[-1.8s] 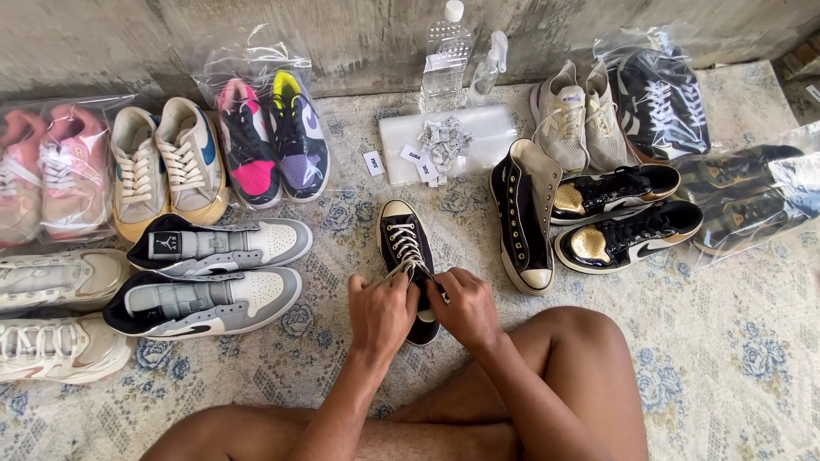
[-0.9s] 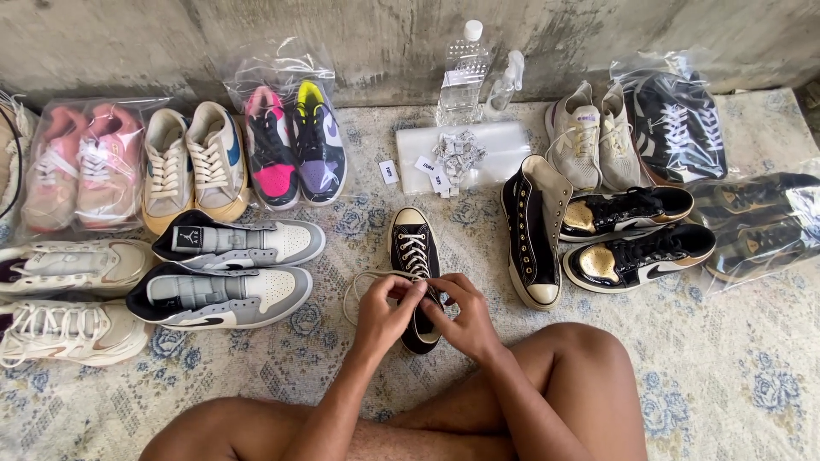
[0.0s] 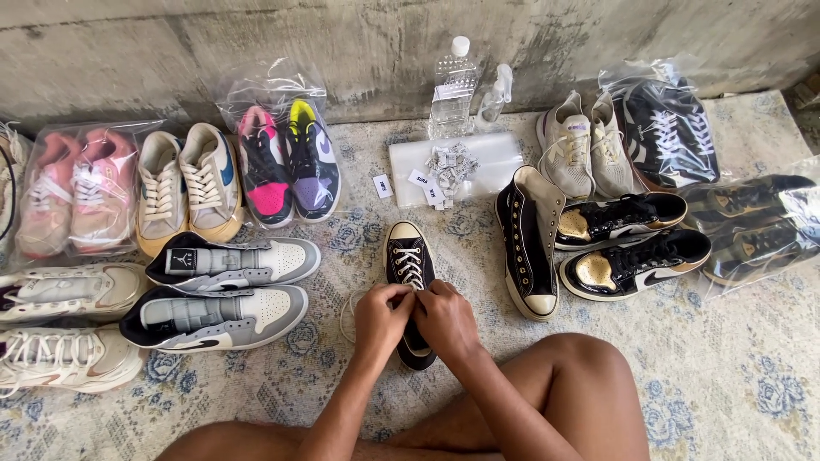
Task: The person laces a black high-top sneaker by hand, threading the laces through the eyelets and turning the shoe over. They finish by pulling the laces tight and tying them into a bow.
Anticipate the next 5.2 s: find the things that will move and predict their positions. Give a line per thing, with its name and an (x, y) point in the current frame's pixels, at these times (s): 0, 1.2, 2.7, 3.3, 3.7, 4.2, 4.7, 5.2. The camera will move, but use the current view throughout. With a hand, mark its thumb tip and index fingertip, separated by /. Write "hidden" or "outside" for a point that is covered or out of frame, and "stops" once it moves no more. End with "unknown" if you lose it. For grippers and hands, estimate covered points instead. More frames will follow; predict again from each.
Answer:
black high-top sneaker with white laces: (410, 293) (429, 335) (423, 301) (417, 303) stops
white shoelace: (410, 275) (424, 285) (427, 288) (418, 286) (416, 283) (420, 281) (420, 282) (419, 275)
left hand: (414, 299)/(414, 294) (420, 254)/(420, 251) (421, 296)/(403, 316) (427, 325)/(411, 312) (417, 316)/(412, 320) (415, 299)/(417, 299) (415, 282)/(413, 279) (417, 276)/(415, 273)
right hand: (418, 303)/(420, 303) (433, 248)/(436, 245) (451, 305)/(449, 297) (428, 312)/(431, 310) (429, 305)/(429, 304) (435, 279)/(432, 281) (436, 277)/(432, 277) (428, 279)/(420, 277)

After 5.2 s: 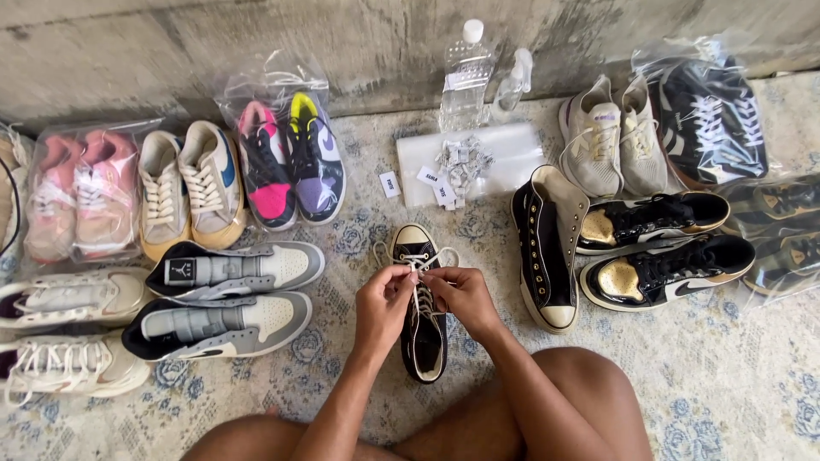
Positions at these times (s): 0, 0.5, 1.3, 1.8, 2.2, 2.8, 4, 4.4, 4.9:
white shoelace: (420, 275) (418, 279) (415, 289) (415, 295) (416, 296) (421, 297) (417, 293) stops
left hand: (417, 278)/(415, 274) (412, 275)/(418, 277) (416, 320)/(412, 317) (424, 349)/(421, 350) (428, 347)/(425, 334) (414, 307)/(417, 298) (423, 311)/(419, 308) (425, 315)/(420, 308) (417, 304)/(418, 288)
right hand: (430, 279)/(422, 277) (419, 295)/(411, 297) (428, 289)/(422, 288) (434, 288)/(427, 285) (437, 291)/(427, 290) (433, 291)/(427, 288) (426, 287)/(420, 285) (426, 292)/(419, 288) (424, 304)/(419, 302)

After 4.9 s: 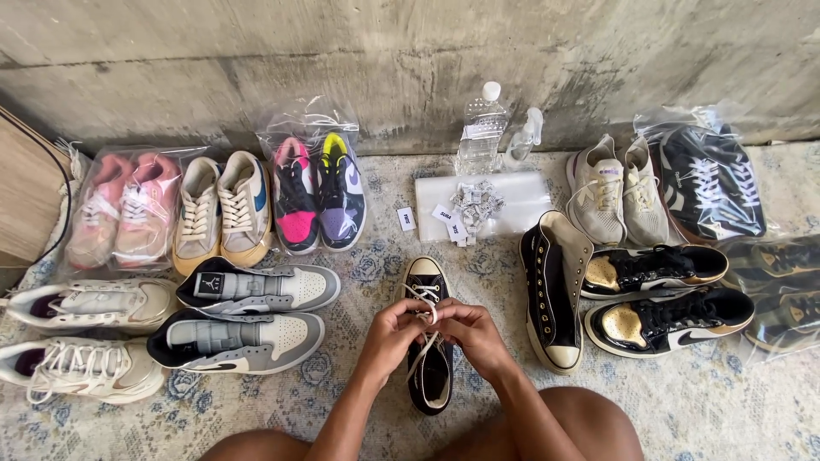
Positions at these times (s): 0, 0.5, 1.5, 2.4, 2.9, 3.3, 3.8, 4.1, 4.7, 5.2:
left hand: (430, 326)/(432, 311) (422, 325)/(427, 303) (423, 321)/(439, 310) (390, 298)/(392, 273) (368, 296)/(361, 268) (354, 297)/(351, 272) (345, 305)/(339, 296) (357, 312)/(348, 312) (431, 356)/(422, 348) (423, 345)/(419, 341)
right hand: (437, 327)/(432, 324) (441, 315)/(437, 314) (447, 317)/(443, 316) (457, 316)/(447, 312) (459, 311)/(448, 306) (470, 309)/(460, 307) (488, 307)/(480, 301) (492, 310)/(487, 304) (446, 358)/(450, 348) (447, 347)/(457, 350)

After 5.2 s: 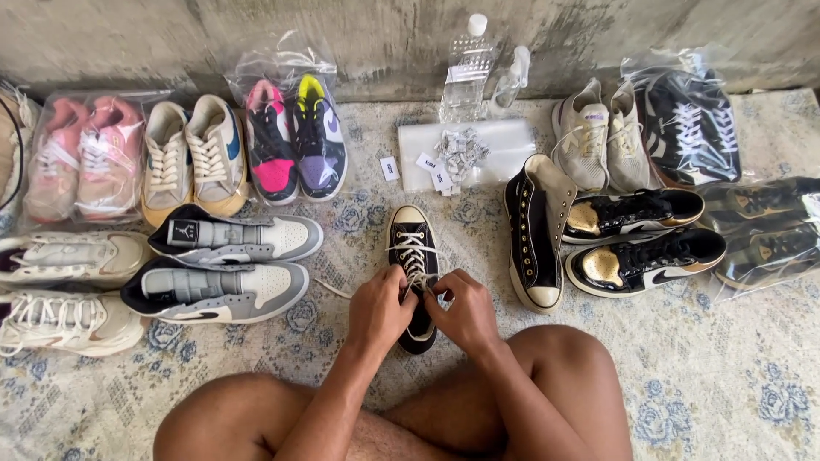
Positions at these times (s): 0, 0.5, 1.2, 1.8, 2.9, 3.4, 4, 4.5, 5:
left hand: (405, 293)/(401, 289) (410, 296)/(416, 272) (402, 296)/(403, 295) (395, 280)/(399, 287) (416, 282)/(407, 272) (415, 293)/(411, 285) (409, 282)/(412, 284) (404, 286)/(407, 283) (398, 282)/(402, 283)
right hand: (429, 294)/(439, 297) (427, 299)/(424, 275) (430, 288)/(422, 279) (431, 284)/(420, 268) (427, 286)/(423, 278) (429, 295)/(426, 281) (431, 280)/(424, 283) (434, 291)/(425, 278) (429, 284)/(421, 274)

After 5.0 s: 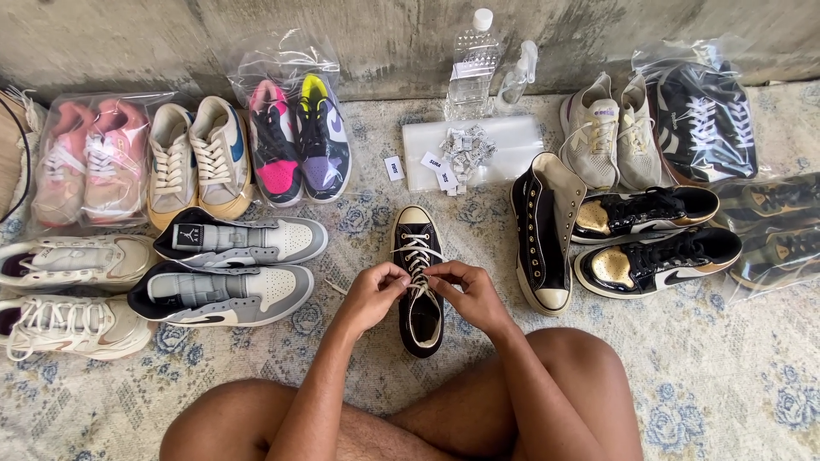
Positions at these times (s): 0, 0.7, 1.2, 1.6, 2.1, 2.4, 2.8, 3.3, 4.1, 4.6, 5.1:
left hand: (402, 282)/(406, 282) (388, 278)/(400, 274) (379, 280)/(389, 274) (383, 290)/(391, 285) (401, 300)/(415, 280) (408, 289)/(411, 287) (401, 292)/(394, 297) (399, 296)/(391, 300) (409, 292)/(411, 286) (397, 293)/(393, 297) (402, 287)/(399, 290)
right hand: (433, 284)/(426, 273) (435, 287)/(429, 280) (438, 287)/(436, 285) (436, 290)/(434, 288) (435, 290)/(427, 285) (432, 290)/(429, 287) (440, 290)/(438, 290) (438, 293)/(437, 292) (437, 291)/(434, 287) (440, 289)/(437, 293) (439, 276)/(436, 277)

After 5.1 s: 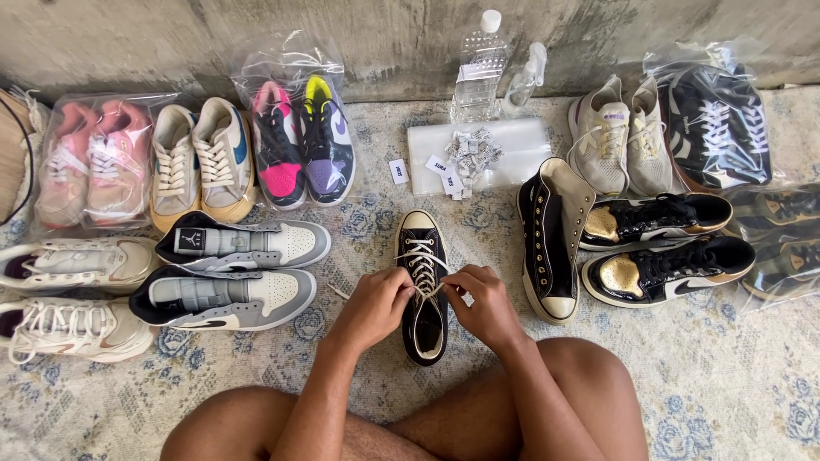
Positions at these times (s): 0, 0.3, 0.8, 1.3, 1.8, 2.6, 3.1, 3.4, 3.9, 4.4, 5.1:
left hand: (409, 294)/(405, 296) (412, 293)/(409, 297) (412, 270)/(414, 292) (418, 285)/(417, 288) (416, 271)/(412, 292) (415, 297)/(420, 293) (417, 287)/(415, 298) (415, 289)/(417, 288) (416, 285)/(411, 276) (422, 286)/(429, 282) (424, 284)/(425, 283)
right hand: (447, 283)/(444, 284) (442, 289)/(448, 300) (456, 266)/(457, 284) (463, 259)/(461, 275) (471, 254)/(466, 273) (464, 257)/(462, 275) (459, 258)/(459, 276) (460, 257)/(458, 275) (459, 258)/(457, 274) stops

